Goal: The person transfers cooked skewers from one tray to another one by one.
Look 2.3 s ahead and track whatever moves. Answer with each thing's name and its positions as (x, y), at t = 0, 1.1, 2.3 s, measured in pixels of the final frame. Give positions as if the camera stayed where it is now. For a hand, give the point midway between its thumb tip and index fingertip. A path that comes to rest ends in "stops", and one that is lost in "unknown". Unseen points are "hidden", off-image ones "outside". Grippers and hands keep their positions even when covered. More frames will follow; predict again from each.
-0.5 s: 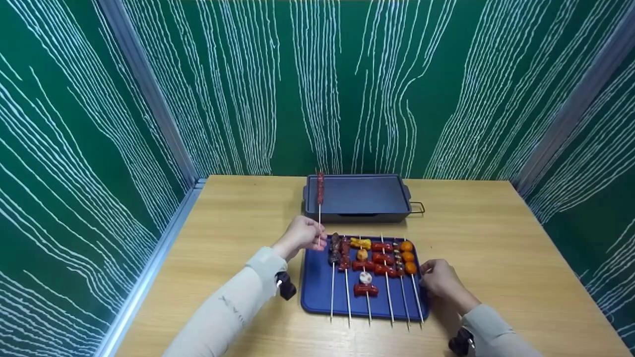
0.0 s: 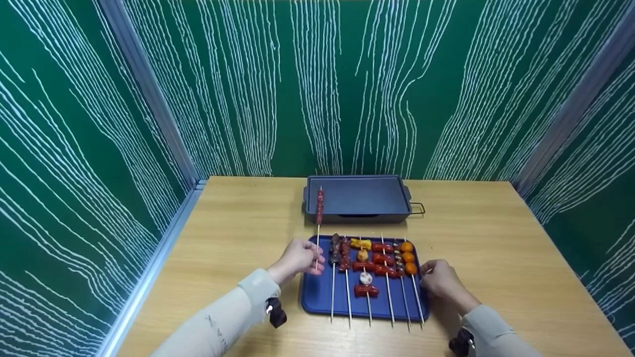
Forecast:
thin red meat skewer: (319, 222) (319, 262) (321, 270)
left hand: (334, 254) (333, 291) (330, 296)

